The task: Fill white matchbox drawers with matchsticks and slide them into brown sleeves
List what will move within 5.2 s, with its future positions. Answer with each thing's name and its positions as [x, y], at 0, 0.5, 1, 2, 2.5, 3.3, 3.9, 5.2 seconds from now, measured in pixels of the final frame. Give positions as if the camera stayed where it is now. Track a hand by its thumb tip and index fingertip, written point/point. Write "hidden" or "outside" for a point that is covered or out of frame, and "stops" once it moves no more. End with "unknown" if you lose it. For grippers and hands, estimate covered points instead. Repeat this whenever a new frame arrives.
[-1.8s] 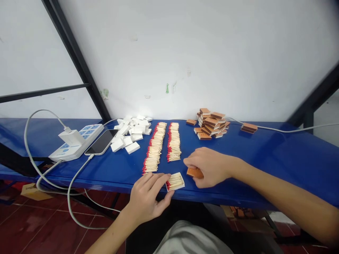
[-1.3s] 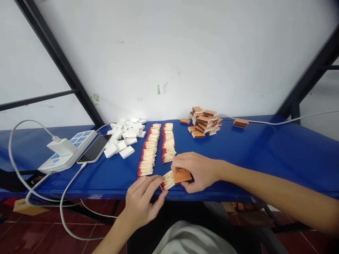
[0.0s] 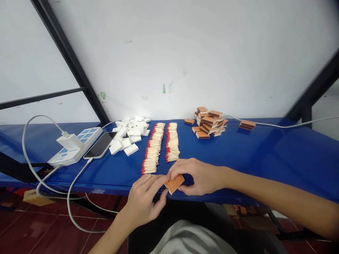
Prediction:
brown matchbox sleeve: [175, 183] [187, 152] [259, 114] [253, 120] [252, 120] [247, 121] stops
empty white matchbox drawer: [131, 150] [131, 150] [131, 150] [131, 150] [131, 150] [131, 150] [128, 156] [177, 188]
brown matchbox sleeve: hidden hidden hidden hidden hidden hidden [206, 121] [204, 152]
left hand: [164, 190]/[170, 180] [164, 191]/[170, 177] [165, 191]/[171, 180] [164, 189]/[170, 183] [165, 189]/[170, 183] [133, 164]/[137, 158] [133, 157]/[131, 152] [171, 194]/[175, 180]
right hand: [180, 189]/[173, 184] [193, 157]/[185, 152] [257, 115]/[256, 113] [249, 124]/[247, 120] [249, 124]/[247, 119] [235, 119]/[229, 117] [212, 124]/[207, 122] unknown

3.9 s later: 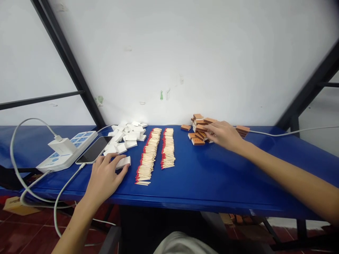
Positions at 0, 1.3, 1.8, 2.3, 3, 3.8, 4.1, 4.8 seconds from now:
empty white matchbox drawer: [123, 162] [172, 196] [170, 194] [168, 195] [168, 195] [168, 196] [169, 199] [169, 199]
brown matchbox sleeve: [202, 128] [198, 160] stops
small bunch of red-tipped matchsticks: hidden hidden hidden [168, 165] [168, 166] [168, 173] stops
left hand: [128, 163]/[126, 157] [166, 203]/[170, 188] [166, 201]/[168, 187] [165, 202]/[167, 188] [165, 202]/[167, 188] [165, 202]/[167, 189] [165, 205]/[168, 191] [165, 205]/[168, 191]

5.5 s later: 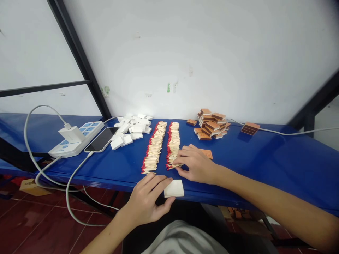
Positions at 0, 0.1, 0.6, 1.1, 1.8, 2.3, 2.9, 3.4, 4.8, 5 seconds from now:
empty white matchbox drawer: [174, 188] [174, 188] [174, 188] [174, 188] [174, 188] [177, 195] [175, 189] [171, 192] [172, 188] [172, 188]
left hand: [170, 194]/[173, 181] [170, 193]/[173, 181] [170, 194]/[173, 181] [170, 194]/[173, 181] [170, 193]/[174, 180] [175, 200]/[176, 186] [173, 196]/[174, 183] [169, 198]/[169, 185] [169, 193]/[169, 182] [169, 193]/[169, 182]

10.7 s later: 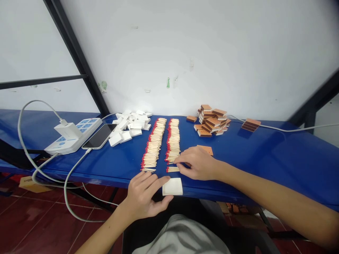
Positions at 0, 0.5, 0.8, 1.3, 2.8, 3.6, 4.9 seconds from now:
right hand: [180, 165]/[184, 171] [179, 167]/[181, 173] [179, 166]/[179, 171] [179, 163]/[175, 166] [179, 162]/[177, 166] [180, 162]/[180, 167] [180, 164]/[177, 167]

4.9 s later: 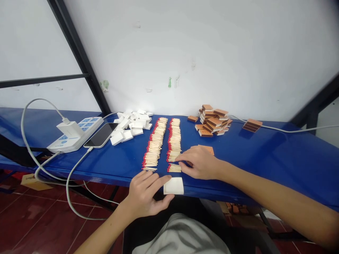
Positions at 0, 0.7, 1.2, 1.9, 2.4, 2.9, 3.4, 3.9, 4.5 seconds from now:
right hand: [181, 163]/[178, 166] [180, 165]/[176, 167] [181, 165]/[181, 169] [181, 167]/[175, 169] [181, 167]/[175, 169] [180, 168]/[173, 170] stops

